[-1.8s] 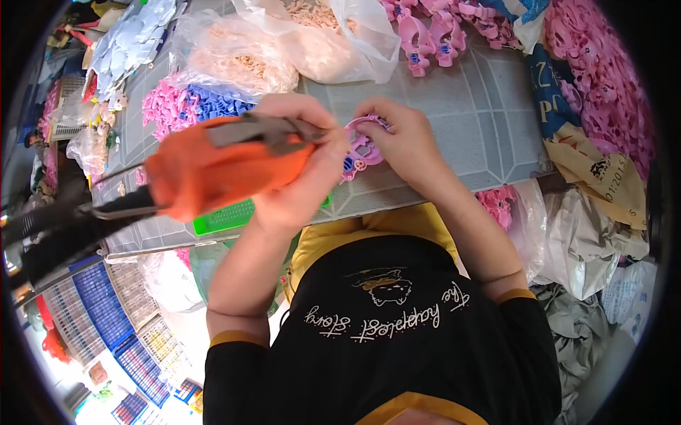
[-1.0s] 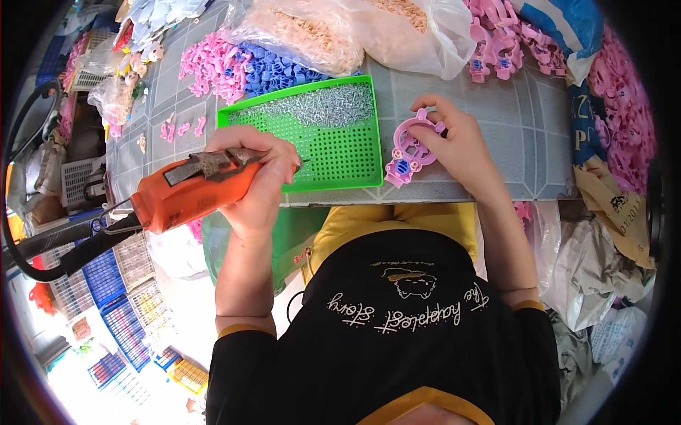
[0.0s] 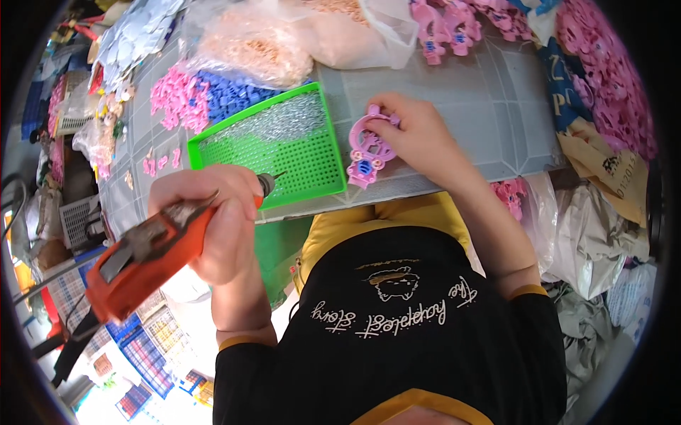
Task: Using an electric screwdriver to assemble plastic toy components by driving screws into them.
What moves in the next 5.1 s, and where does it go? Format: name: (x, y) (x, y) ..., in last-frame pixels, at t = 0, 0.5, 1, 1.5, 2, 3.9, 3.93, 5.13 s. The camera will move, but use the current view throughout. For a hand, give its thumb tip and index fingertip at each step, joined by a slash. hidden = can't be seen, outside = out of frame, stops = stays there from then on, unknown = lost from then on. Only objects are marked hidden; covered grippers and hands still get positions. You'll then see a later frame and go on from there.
orange electric screwdriver: (160, 253) (252, 234) (281, 223) (173, 245) (184, 208) (178, 242) (177, 244) (231, 185)
pink plastic toy shell: (371, 147) (366, 144) (366, 134) (505, 232) hidden hidden hidden hidden
pink plastic toy shell: (431, 35) (431, 35) (431, 35) (431, 35) (431, 35) (371, 131) (372, 131) (366, 132)
left hand: (236, 200)/(200, 182) (365, 200)/(353, 163) (385, 190)/(376, 165) (220, 220)/(200, 186) (242, 182)/(223, 156) (236, 196)/(209, 194) (236, 197)/(208, 195) (340, 147)/(318, 141)
right hand: (374, 121)/(374, 112) (370, 123)/(369, 111) (367, 120)/(366, 111) (495, 213)/(489, 203) (499, 205)/(518, 199) (373, 108)/(372, 102) stops

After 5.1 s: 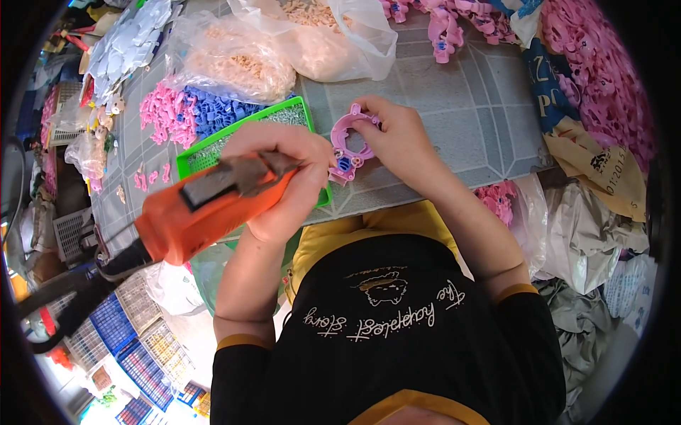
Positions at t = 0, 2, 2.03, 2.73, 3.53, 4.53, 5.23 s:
orange electric screwdriver: (218, 204) (154, 230) (150, 234) (164, 251) (172, 266) (171, 245) (158, 218)
pink plastic toy shell: (351, 143) (403, 129) (400, 129) (357, 146) (351, 147) (353, 147) (495, 219)
left hand: (321, 164)/(300, 158) (223, 195)/(196, 167) (217, 200)/(191, 172) (215, 215)/(195, 198) (288, 218)/(258, 186) (293, 185)/(258, 148) (204, 184)/(189, 160)
right hand: (357, 121)/(356, 110) (409, 107)/(400, 93) (407, 105)/(399, 92) (361, 123)/(357, 115) (358, 124)/(356, 112) (360, 126)/(355, 117) (498, 216)/(499, 205)

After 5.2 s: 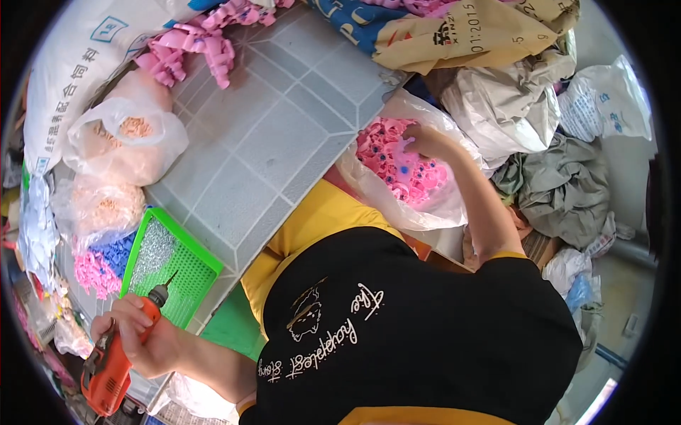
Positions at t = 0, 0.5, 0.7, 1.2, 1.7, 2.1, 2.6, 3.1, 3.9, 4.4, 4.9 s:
orange electric screwdriver: (115, 361) (118, 361) (122, 366) (130, 364) (142, 335) (126, 362) (130, 368) (150, 376) (151, 385) (131, 379) (138, 345)
pink plastic toy shell: (218, 61) (218, 61) (218, 61) (218, 61) (227, 103) (243, 114) stops
pink plastic toy shell: hidden hidden hidden hidden hidden (185, 74) (188, 76) (201, 154) (214, 213) stops
left hand: (123, 325)/(106, 315) (129, 318)/(114, 314) (136, 319)/(118, 314) (144, 310)/(122, 312) (153, 293)/(134, 299) (143, 317)/(118, 320) (140, 326)/(119, 324) (159, 330)/(140, 335) (159, 333)/(139, 337) (154, 323)/(128, 316) (168, 284)/(144, 283)
right hand: (403, 154)/(399, 144) (369, 164)/(375, 144) (366, 182)/(371, 180) (212, 55)/(226, 27) (247, 105)/(242, 71) (197, 92)/(200, 53) (191, 92)/(168, 59) (189, 175)/(188, 134) (202, 197)/(202, 190) stops

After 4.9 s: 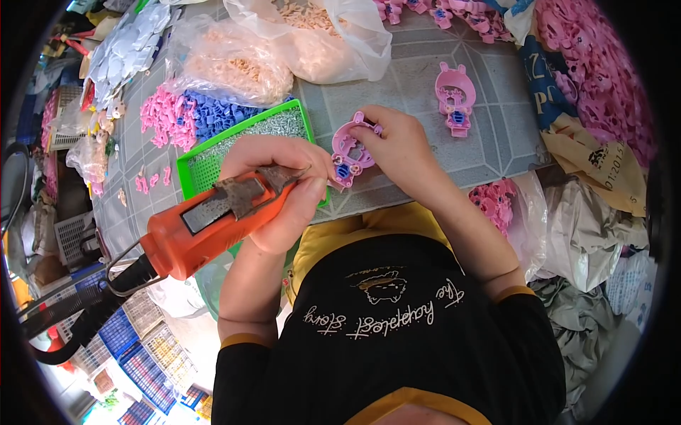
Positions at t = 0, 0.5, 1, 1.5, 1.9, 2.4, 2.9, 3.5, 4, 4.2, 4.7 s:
orange electric screwdriver: (218, 219) (255, 171) (179, 220) (156, 229) (156, 233) (203, 249) (229, 227) (177, 253) (148, 232) (158, 224) (145, 220)
pink plastic toy shell: (352, 150) (359, 143) (354, 156) (350, 152) (351, 151) (346, 150) (344, 147) (340, 151) (491, 228) hidden hidden
left hand: (318, 182)/(293, 162) (334, 148)/(320, 133) (280, 165)/(248, 133) (210, 187)/(181, 180) (212, 190)/(183, 184) (312, 206)/(292, 166) (337, 188)/(312, 169) (280, 192)/(254, 162) (190, 196)/(172, 166) (198, 192)/(184, 167) (208, 191)/(188, 169)
right hand: (357, 130)/(359, 122) (357, 129)/(358, 123) (356, 136)/(361, 128) (354, 130)/(355, 128) (355, 127)/(357, 127) (350, 132)/(355, 127) (348, 130)/(354, 126) (349, 129)/(355, 126) (493, 219)/(490, 208) (491, 198)/(494, 193) (490, 197)/(499, 194)

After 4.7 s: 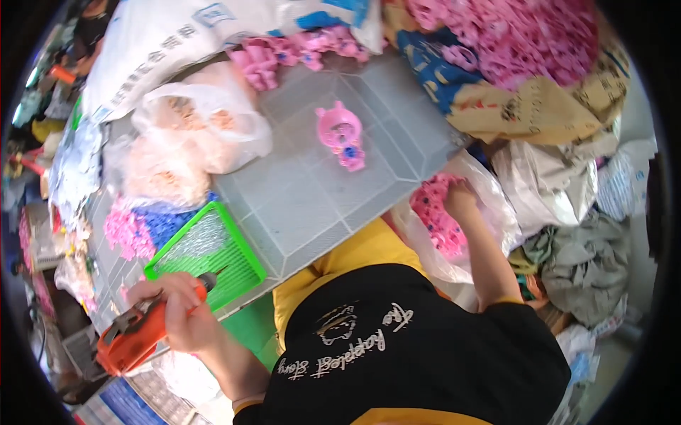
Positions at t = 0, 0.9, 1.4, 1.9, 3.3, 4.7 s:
orange electric screwdriver: (140, 333) (146, 336) (154, 331) (147, 359) (146, 326) (180, 314)
pink plastic toy shell: (340, 135) (323, 179) (267, 224) (268, 224) (268, 226) (262, 225)
left hand: (173, 302)/(155, 290) (179, 300)/(153, 295) (179, 293)/(158, 290) (180, 308)/(150, 310) (173, 284)/(153, 277) (243, 272)/(216, 267)
right hand: (439, 195)/(446, 187) (324, 161)/(328, 149) (261, 206)/(257, 196) (263, 204)/(260, 191) (263, 205)/(258, 193) (262, 208)/(260, 200)

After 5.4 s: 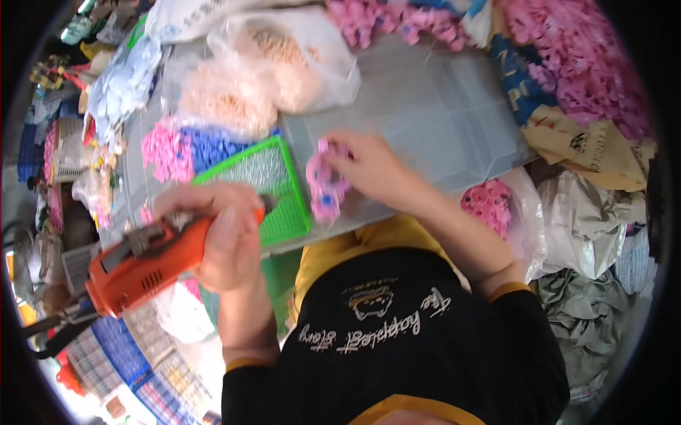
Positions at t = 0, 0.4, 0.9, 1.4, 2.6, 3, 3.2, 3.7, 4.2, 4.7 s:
orange electric screwdriver: (154, 260) (155, 253) (160, 247) (168, 262) (175, 237) (162, 245) (163, 246) (157, 258) (182, 254) (215, 217)
pink plastic toy shell: (328, 180) (488, 219) hidden hidden hidden hidden hidden hidden hidden hidden
pink plastic toy shell: hidden hidden hidden hidden (386, 136) (326, 169) (328, 169) (328, 170) (321, 174) (320, 162)
left hand: (225, 220)/(189, 190) (208, 220)/(182, 202) (213, 214)/(191, 197) (223, 230)/(196, 215) (216, 217)/(191, 210) (208, 214)/(182, 208) (204, 215)/(181, 204) (206, 216)/(180, 207) (261, 212)/(232, 197) (266, 196)/(244, 180)
right hand: (332, 158)/(331, 148) (488, 215)/(487, 202) (473, 223)/(475, 221) (428, 37)/(412, 11) (380, 119)/(383, 101) (322, 148)/(319, 138) (323, 148)/(319, 139) (323, 149)/(318, 141) (320, 152)/(317, 142) (312, 150)/(309, 138)

